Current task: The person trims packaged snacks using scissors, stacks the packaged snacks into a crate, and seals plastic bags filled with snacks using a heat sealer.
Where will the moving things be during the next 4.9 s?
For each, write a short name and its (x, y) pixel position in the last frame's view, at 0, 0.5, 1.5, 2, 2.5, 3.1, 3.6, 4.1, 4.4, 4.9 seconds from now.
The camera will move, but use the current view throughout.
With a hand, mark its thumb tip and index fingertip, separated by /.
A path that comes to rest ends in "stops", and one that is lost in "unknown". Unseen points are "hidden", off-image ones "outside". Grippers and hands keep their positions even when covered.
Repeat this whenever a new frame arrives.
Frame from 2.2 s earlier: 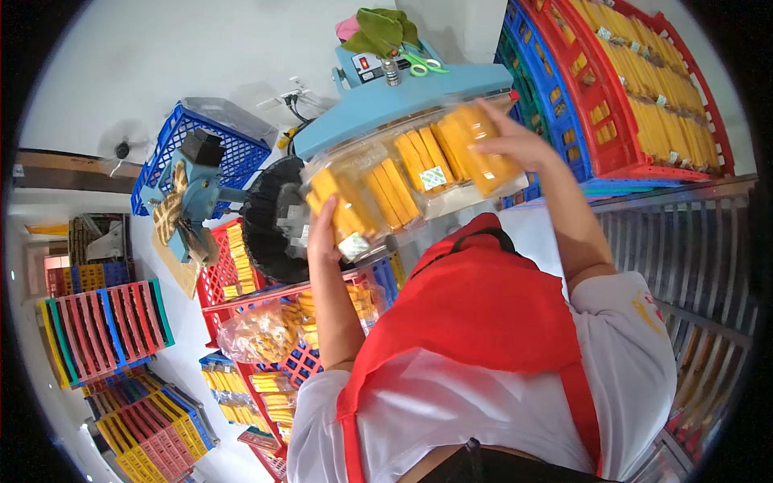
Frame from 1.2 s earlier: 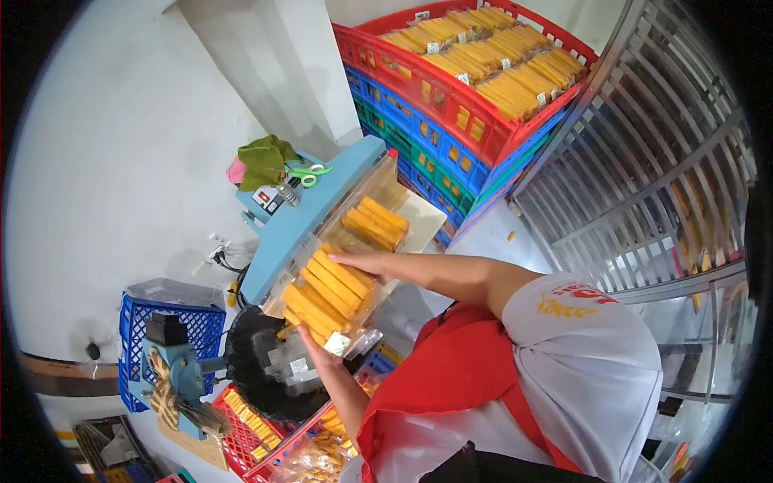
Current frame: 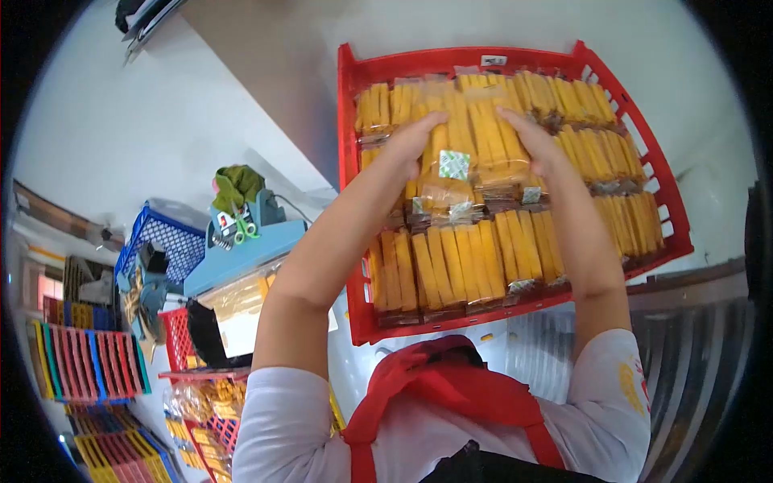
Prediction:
clear pack of yellow snack sticks: (444, 142) (361, 87) (347, 77) (346, 85) (340, 92) (325, 86) (332, 87) (334, 88) (338, 84) (342, 81)
clear pack of yellow snack sticks: (495, 133) (451, 77) (366, 54) (372, 62) (375, 73) (372, 77) (379, 71) (377, 57) (370, 60) (370, 69)
clear pack of yellow snack sticks: (444, 196) (441, 166) stops
clear pack of yellow snack sticks: (501, 181) (471, 121) stops
left hand: (446, 115)/(449, 124) (371, 81)/(353, 83) (345, 78)/(328, 83) (332, 81)/(325, 86) (318, 90)/(320, 91) (297, 88)/(306, 78) (305, 87)/(314, 78) (311, 92)/(314, 89) (319, 88)/(317, 88) (318, 85)/(321, 81)
right hand: (503, 107)/(486, 118) (443, 62)/(441, 53) (360, 73)/(360, 68) (365, 82)/(368, 86) (371, 79)/(373, 83) (356, 99)/(362, 98) (361, 121)/(362, 112) (357, 68)/(382, 46) (356, 74)/(380, 50) (341, 67)/(339, 54)

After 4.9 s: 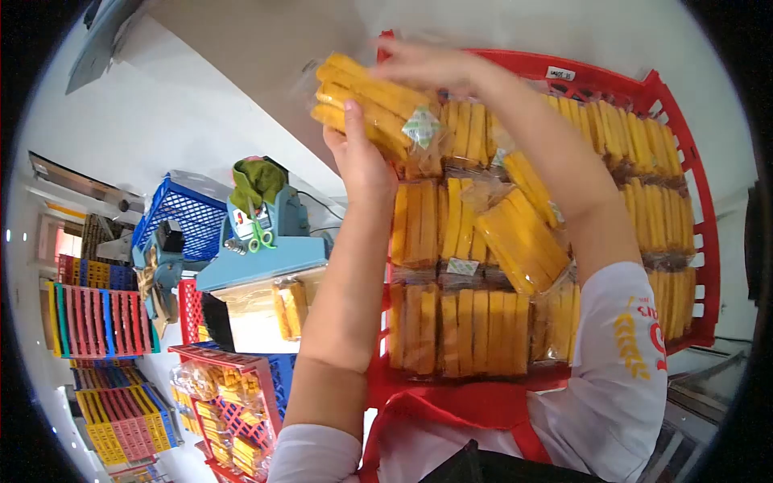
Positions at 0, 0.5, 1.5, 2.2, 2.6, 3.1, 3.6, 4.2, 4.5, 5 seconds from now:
clear pack of yellow snack sticks: (374, 109) (429, 38) (451, 83) stops
clear pack of yellow snack sticks: (522, 242) (522, 242) (522, 242) (522, 242) (522, 242) (513, 255) (544, 49) (532, 73) (526, 85) (526, 85)
clear pack of yellow snack sticks: (534, 184) (534, 184) (534, 184) (514, 42) (486, 75) (489, 82) stops
left hand: (341, 105)/(348, 93) (395, 105)/(385, 87) (400, 106)/(426, 107) (412, 114)/(425, 118) (412, 109)/(423, 111) (402, 109)/(416, 110) (403, 109)/(413, 113) (409, 114)/(418, 118) (286, 196)/(291, 194) (296, 317)/(266, 298)
right hand: (377, 75)/(376, 51) (426, 39)/(450, 13) (489, 120)/(492, 97) (499, 48)/(534, 19) (475, 87)/(488, 70) (510, 283)/(489, 209) (537, 46)/(570, 28) (511, 74)/(513, 73) (554, 98)/(554, 91) (507, 208)/(507, 164)

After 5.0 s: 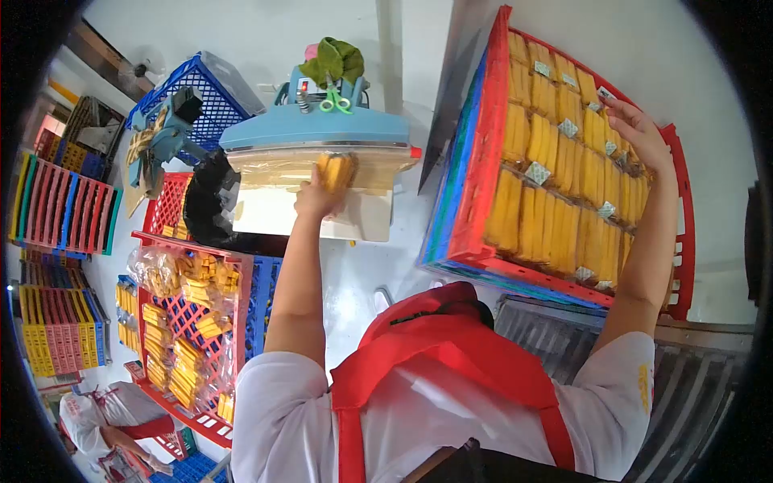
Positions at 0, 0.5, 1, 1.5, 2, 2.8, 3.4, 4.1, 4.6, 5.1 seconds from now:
clear pack of yellow snack sticks: (335, 175) (329, 175) (322, 176) (301, 209) (277, 212) (607, 129) (634, 84) hidden hidden hidden
left hand: (343, 191)/(313, 164) (335, 193)/(311, 160) (328, 196)/(308, 163) (306, 223)/(296, 189) (293, 231)/(278, 196) (577, 130)/(569, 101) (550, 153)/(541, 113) (552, 159)/(534, 129) (332, 234)/(325, 229) (197, 306)/(199, 306)
right hand: (613, 118)/(607, 103) (335, 227)/(338, 195) (329, 143)/(338, 146) (307, 178)/(318, 176) (291, 155)/(297, 158) (618, 137)/(617, 114) (621, 84)/(648, 88) (593, 87)/(597, 83) (571, 52)/(564, 59) (221, 158)/(202, 125)

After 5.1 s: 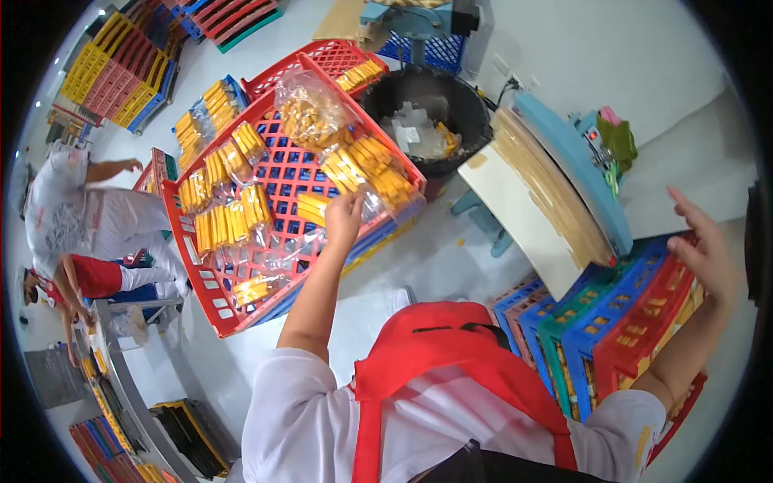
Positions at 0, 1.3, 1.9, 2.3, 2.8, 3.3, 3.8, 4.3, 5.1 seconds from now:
large clear bag of snack pieces: (312, 115) (234, 72) (539, 128) (590, 166) (593, 174) (547, 198) (571, 188) (580, 185) (575, 194)
left hand: (359, 200)/(358, 200) (212, 18)/(222, 22) (521, 12)/(524, 18) (579, 85)/(582, 79) (565, 51)/(566, 67) (531, 118)/(525, 126) (545, 74)/(540, 66) (541, 73)/(538, 64) (530, 101)/(531, 106)
right hand: (679, 249)/(677, 197) (529, 151)/(525, 120) (590, 124)/(601, 105) (648, 191)/(641, 184) (672, 204)/(662, 197) (607, 201)/(602, 206) (645, 199)/(644, 198) (649, 221)/(645, 208) (645, 229)/(643, 227)

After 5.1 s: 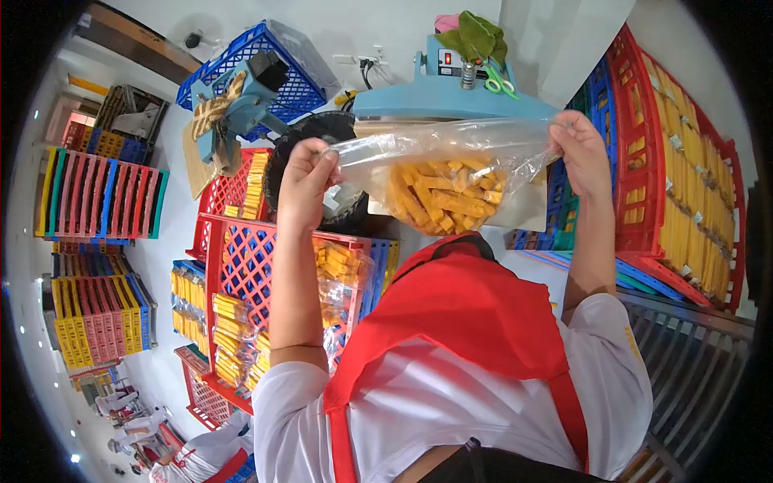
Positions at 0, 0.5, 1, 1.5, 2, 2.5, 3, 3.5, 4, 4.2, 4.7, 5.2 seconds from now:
large clear bag of snack pieces: (444, 187) (444, 185) (454, 205) (459, 187) (459, 189) (461, 192) (460, 191) (430, 193) stops
left hand: (329, 150)/(335, 152) (354, 184)/(353, 173) (395, 125)/(399, 133) (403, 122)/(410, 123) (408, 129)/(406, 128) (410, 130)/(406, 127) (408, 131)/(404, 129) (275, 214)/(279, 214) (295, 379)/(297, 373) (306, 377)/(308, 373) (323, 361)/(326, 363) (359, 350)/(335, 361)
right hand: (555, 127)/(552, 126) (544, 162)/(541, 154) (528, 140)/(527, 144) (522, 132)/(523, 133) (518, 136)/(523, 134) (522, 143)/(530, 142) (523, 147)/(529, 147) (464, 90)/(467, 92) (371, 100)/(374, 86) (350, 89)/(355, 78) (359, 82)/(372, 70) (356, 86)/(377, 83)

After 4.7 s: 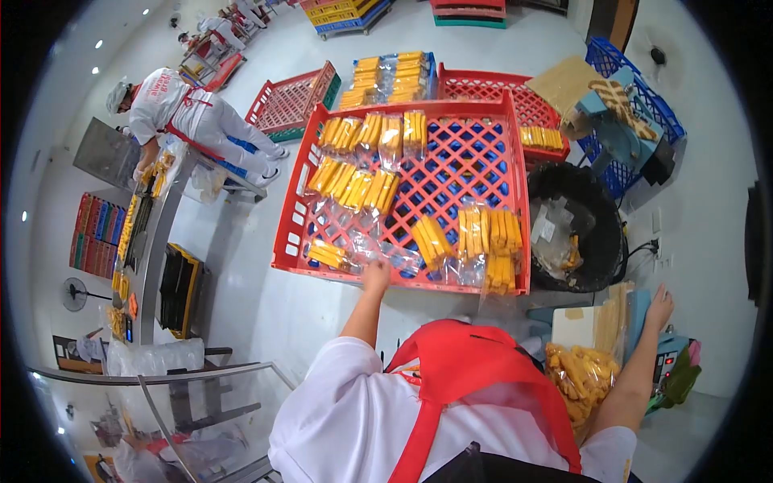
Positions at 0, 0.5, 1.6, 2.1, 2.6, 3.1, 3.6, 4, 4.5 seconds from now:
large clear bag of snack pieces: (580, 380) (580, 380) (580, 380) (580, 380) (580, 380) (580, 380) (580, 380) (590, 398) (584, 398)
left hand: (387, 262)/(383, 263) (404, 299)/(386, 272) (394, 300)/(384, 273) (394, 301)/(384, 271) (394, 298)/(386, 272) (415, 261)/(409, 262) (546, 291)/(547, 286) (581, 371)/(598, 334) (574, 383)/(594, 348)
right hand: (663, 285)/(669, 291) (660, 283)/(658, 297) (656, 286)/(655, 300) (653, 290)/(653, 301) (651, 290)/(650, 299) (653, 290)/(652, 300) (671, 349)/(668, 349) (635, 433)/(637, 432) (623, 426)/(627, 428)

